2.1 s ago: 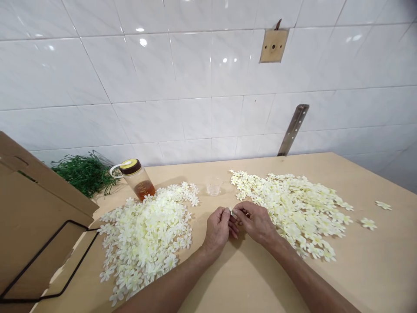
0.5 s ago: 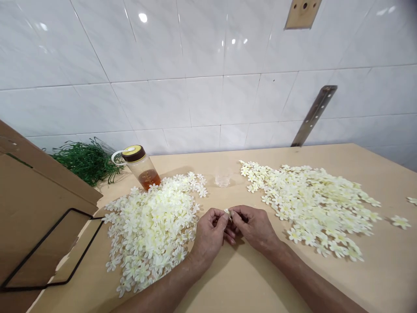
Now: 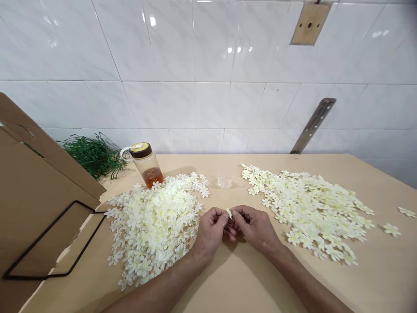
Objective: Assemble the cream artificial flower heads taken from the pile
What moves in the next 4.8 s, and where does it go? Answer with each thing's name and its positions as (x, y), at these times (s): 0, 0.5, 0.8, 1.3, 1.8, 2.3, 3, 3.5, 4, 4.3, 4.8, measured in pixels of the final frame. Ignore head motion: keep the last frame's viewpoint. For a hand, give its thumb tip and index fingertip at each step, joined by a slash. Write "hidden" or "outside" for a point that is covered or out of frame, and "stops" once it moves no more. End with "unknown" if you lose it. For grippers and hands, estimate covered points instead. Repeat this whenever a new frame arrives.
right hand: (235, 213)/(232, 219) (235, 214)/(232, 217) (234, 214)/(233, 218) (234, 214)/(232, 218) (235, 215)/(233, 218) (236, 214)/(236, 219) (242, 204)/(246, 216) (236, 200)/(234, 198) (237, 213)/(236, 218) (238, 215)/(237, 222) (239, 212)/(239, 219)

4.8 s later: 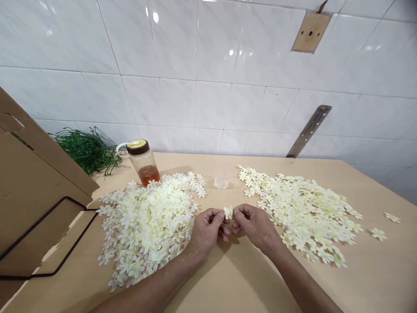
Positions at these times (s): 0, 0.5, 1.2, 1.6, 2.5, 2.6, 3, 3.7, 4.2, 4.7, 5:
right hand: (235, 213)/(235, 220) (240, 207)/(242, 215) (226, 201)/(225, 200) (229, 212)/(228, 218) (232, 211)/(233, 220) (234, 208)/(235, 219) (239, 202)/(241, 213) (229, 211)/(231, 215) (231, 213)/(231, 224) (233, 215)/(231, 221) (232, 208)/(235, 220)

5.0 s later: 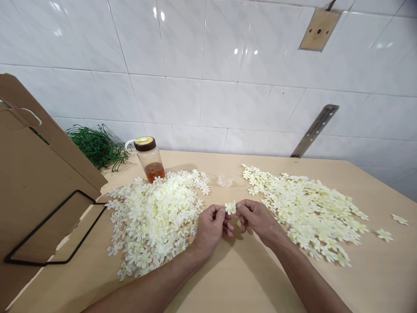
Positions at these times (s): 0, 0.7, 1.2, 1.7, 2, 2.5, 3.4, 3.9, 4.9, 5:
right hand: (237, 205)/(240, 216) (238, 203)/(242, 211) (232, 203)/(234, 208) (233, 209)/(231, 216) (234, 208)/(233, 218) (235, 211)/(240, 224) (237, 209)/(237, 214) (241, 202)/(242, 209) (216, 203)/(209, 191) (223, 193)/(218, 186)

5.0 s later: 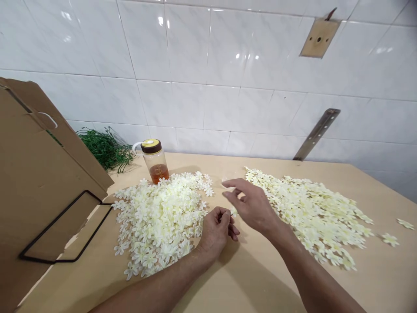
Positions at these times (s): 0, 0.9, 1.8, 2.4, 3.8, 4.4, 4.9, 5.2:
right hand: (228, 194)/(223, 187) (239, 211)/(239, 221) (243, 214)/(241, 221) (245, 211)/(244, 216) (229, 189)/(227, 191) (239, 210)/(236, 212) (242, 212)/(238, 220) (243, 213)/(239, 220)

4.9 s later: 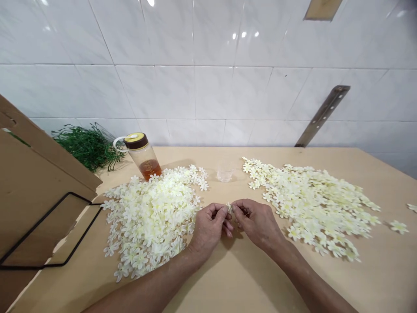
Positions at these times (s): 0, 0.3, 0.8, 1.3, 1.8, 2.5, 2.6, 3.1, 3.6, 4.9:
single cream fabric flower: hidden hidden hidden (236, 202) (243, 196) hidden hidden hidden hidden hidden
right hand: (236, 207)/(232, 215) (238, 208)/(233, 215) (237, 208)/(234, 213) (240, 205)/(240, 213) (244, 197)/(245, 206) (229, 191)/(230, 197) (231, 200)/(232, 204) (234, 206)/(233, 214) (235, 203)/(233, 207) (233, 204)/(230, 211)

